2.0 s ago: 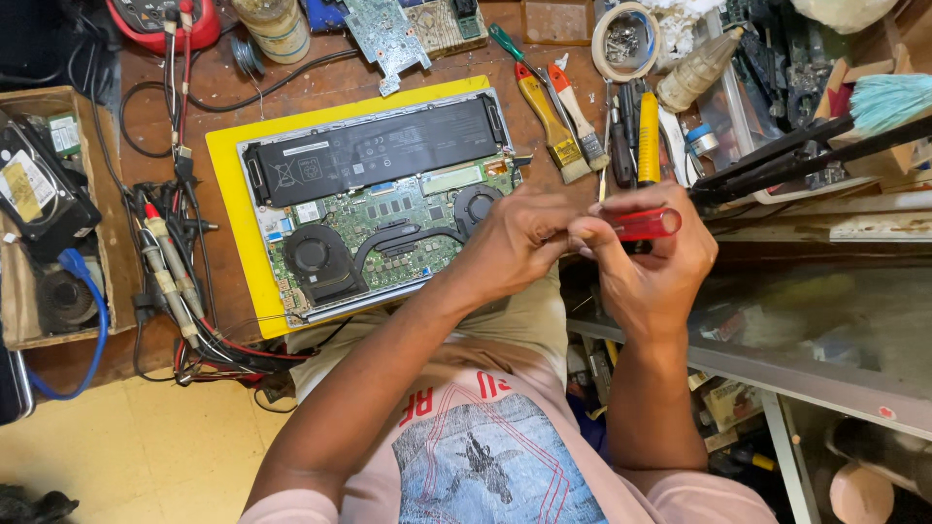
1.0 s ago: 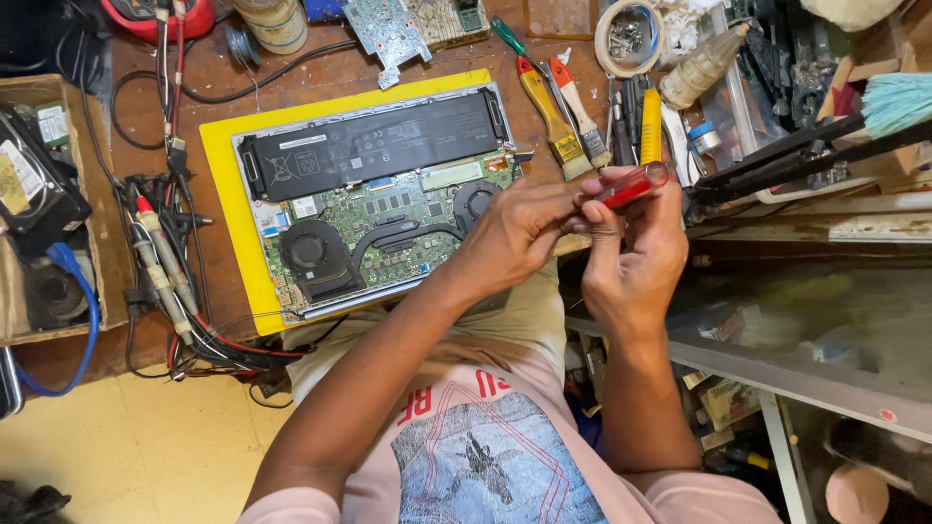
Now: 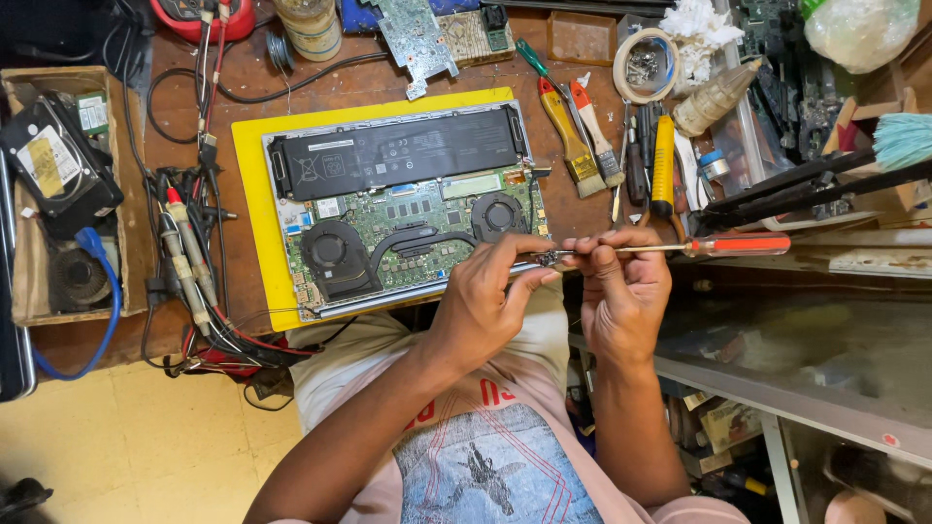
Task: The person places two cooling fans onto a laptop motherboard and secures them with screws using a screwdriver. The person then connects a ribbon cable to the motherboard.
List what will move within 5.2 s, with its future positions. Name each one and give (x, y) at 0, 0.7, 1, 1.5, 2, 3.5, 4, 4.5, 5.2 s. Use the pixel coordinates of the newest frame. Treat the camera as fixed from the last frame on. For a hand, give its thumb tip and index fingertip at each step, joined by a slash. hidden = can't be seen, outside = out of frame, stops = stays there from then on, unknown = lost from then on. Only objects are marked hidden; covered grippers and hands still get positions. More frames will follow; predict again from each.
red-handled screwdriver: (696, 247) (661, 273) (643, 270) (594, 265) (454, 243) (227, 341) (224, 336) (257, 321) (475, 221)
left hand: (551, 273)/(550, 246) (490, 240)/(499, 238) (438, 227)/(447, 227) (399, 243)/(410, 239) (255, 299)/(252, 267) (287, 311)/(294, 311) (272, 317)/(297, 309) (275, 311)/(296, 301) (318, 318)/(334, 308)
right hand: (603, 246)/(607, 242) (549, 242)/(560, 245) (536, 240)/(553, 240) (487, 245)/(502, 245) (358, 276)/(365, 274) (199, 395)/(219, 312) (198, 372)/(207, 323) (247, 326)/(234, 320) (481, 226)/(474, 189)

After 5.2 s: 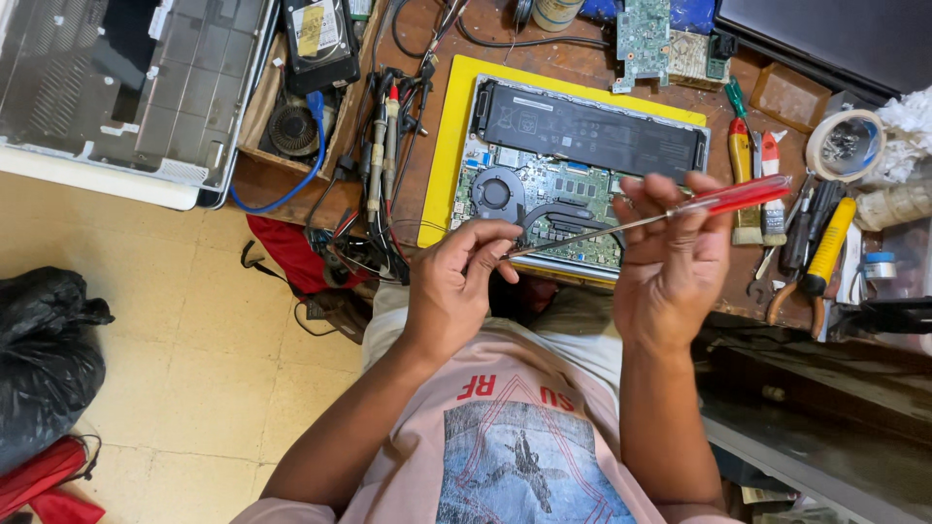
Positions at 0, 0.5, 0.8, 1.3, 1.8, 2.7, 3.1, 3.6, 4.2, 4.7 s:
red-handled screwdriver: (687, 208) (682, 236) (679, 241) (689, 248) (693, 250) (707, 269) (688, 269) (570, 180) (509, 175) (497, 149)
left hand: (506, 239)/(525, 236) (522, 257)/(528, 242) (533, 254)/(538, 239) (532, 261)/(541, 256) (526, 267)/(532, 265) (490, 244)/(503, 246) (491, 250)/(505, 245) (443, 239)/(448, 202) (472, 216)/(472, 182) (501, 218)/(488, 165)
right hand: (700, 213)/(695, 181) (652, 232)/(651, 213) (595, 246)/(603, 228) (602, 247)/(609, 242) (593, 254)/(601, 255) (610, 253)/(617, 257) (589, 252)/(599, 256) (499, 198)/(503, 201) (460, 205)/(484, 203) (481, 157)/(487, 129)

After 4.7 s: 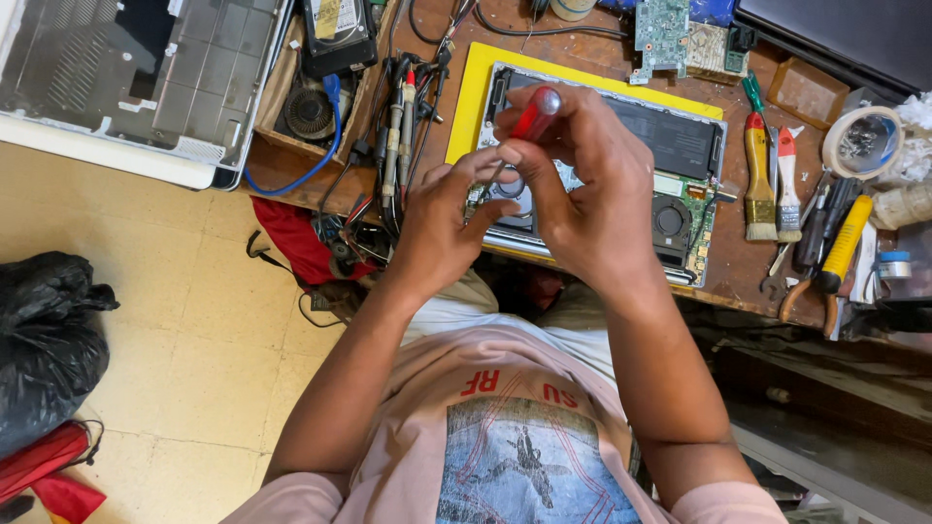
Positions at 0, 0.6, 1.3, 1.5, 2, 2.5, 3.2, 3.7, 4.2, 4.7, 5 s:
red-handled screwdriver: (526, 130) (508, 134) (702, 174) (709, 209) (705, 216) (702, 218) (698, 233) (694, 243) (689, 256) (711, 265) (710, 254)
left hand: (519, 206)/(508, 152) (471, 193)/(500, 187) (528, 243)/(550, 215) (544, 254)/(551, 226) (541, 247)/(541, 225) (535, 241)/(547, 230) (537, 240)/(536, 242) (521, 229)/(524, 235) (518, 220)/(526, 228) (504, 209)/(511, 228) (516, 214)/(518, 221)
right hand: (509, 137)/(517, 109) (501, 141)/(502, 123) (643, 196)/(649, 163) (602, 226)/(612, 213) (603, 225)/(612, 222) (596, 228)/(606, 224) (583, 231)/(593, 231) (578, 229)/(591, 231) (572, 234)/(585, 237) (594, 233)/(613, 245) (593, 228)/(610, 234)

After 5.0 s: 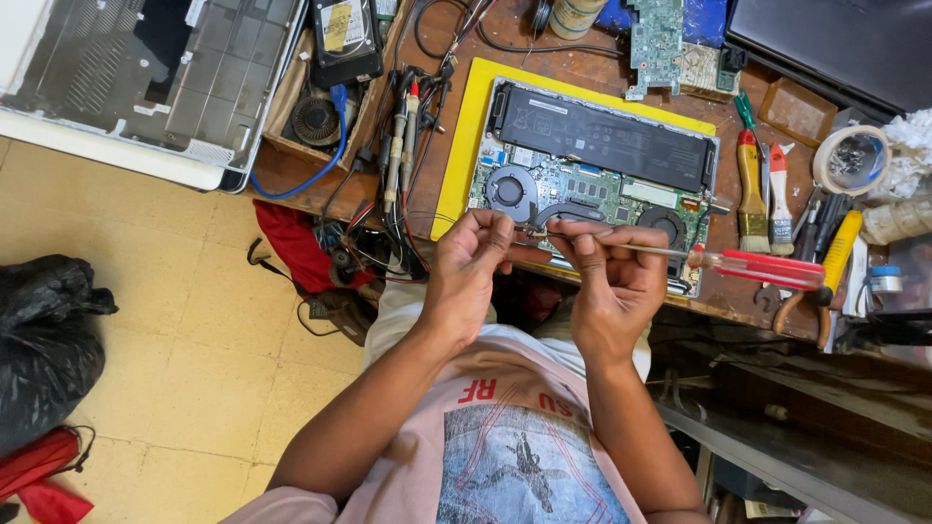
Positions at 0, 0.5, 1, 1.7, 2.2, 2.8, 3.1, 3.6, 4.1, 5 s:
red-handled screwdriver: (699, 258) (687, 215) (565, 186) (517, 183) (510, 185) (510, 163) (506, 176) (506, 170) (502, 178) (830, 270)
left hand: (512, 219)/(514, 226) (459, 213)/(471, 198) (449, 247)/(455, 228) (450, 245)/(458, 225) (453, 241)/(456, 215) (456, 243)/(454, 212) (459, 240)/(458, 212) (466, 230)/(466, 211) (448, 250)/(470, 223) (693, 261)/(707, 226)
right hand: (586, 232)/(603, 239) (610, 211)/(607, 206) (500, 205)/(495, 213) (468, 201)/(459, 196) (460, 218)/(478, 209) (462, 204)/(464, 171) (471, 200)/(463, 198) (477, 200)/(551, 115) (483, 185)/(520, 134) (766, 256)/(746, 250)

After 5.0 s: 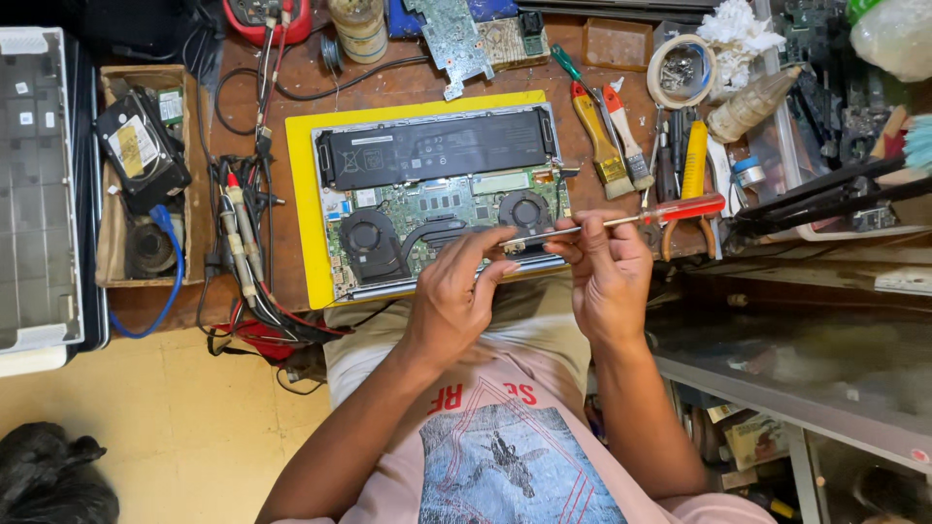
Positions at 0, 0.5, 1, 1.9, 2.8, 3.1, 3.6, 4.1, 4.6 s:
red-handled screwdriver: (651, 215) (640, 210) (636, 217) (651, 220) (680, 232) (689, 232) (735, 232) (711, 233) (669, 228)
left hand: (517, 263)/(513, 228) (511, 234)/(516, 217) (499, 227)/(500, 208) (496, 220)/(502, 230) (491, 215)/(506, 220) (505, 221)/(518, 225) (560, 264)/(565, 256) stops
right hand: (595, 222)/(581, 220) (570, 218)/(577, 212) (568, 217)/(573, 216) (565, 223)/(575, 223) (594, 222)/(603, 222) (597, 224)/(608, 226) (654, 227)/(666, 231) (633, 233)/(641, 235) (598, 235)/(609, 234)

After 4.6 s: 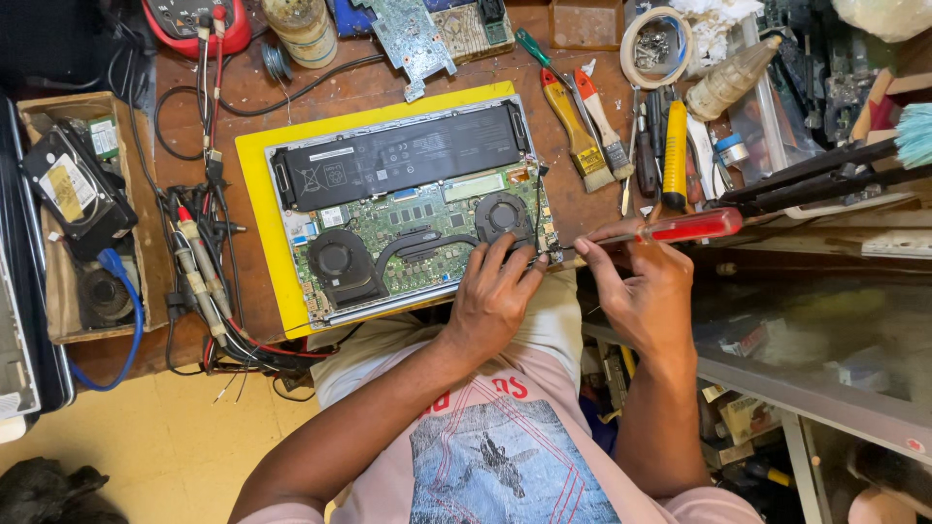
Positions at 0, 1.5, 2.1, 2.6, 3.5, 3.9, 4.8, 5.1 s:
red-handled screwdriver: (650, 231) (626, 228) (616, 224) (614, 226) (615, 228) (652, 214) (687, 207) (597, 154)
left hand: (539, 271)/(543, 263) (537, 271)/(543, 263) (536, 271)/(542, 263) (534, 270)/(542, 261) (529, 268)/(542, 259) (525, 273)/(541, 265) (570, 280)/(564, 270) (581, 296)/(574, 273)
right hand: (577, 242)/(588, 240) (575, 238)/(570, 210) (586, 231)/(593, 210) (599, 237)/(692, 190) (603, 230)/(677, 228) (653, 203)/(742, 200) (705, 200)/(831, 166) (586, 218)/(574, 177)

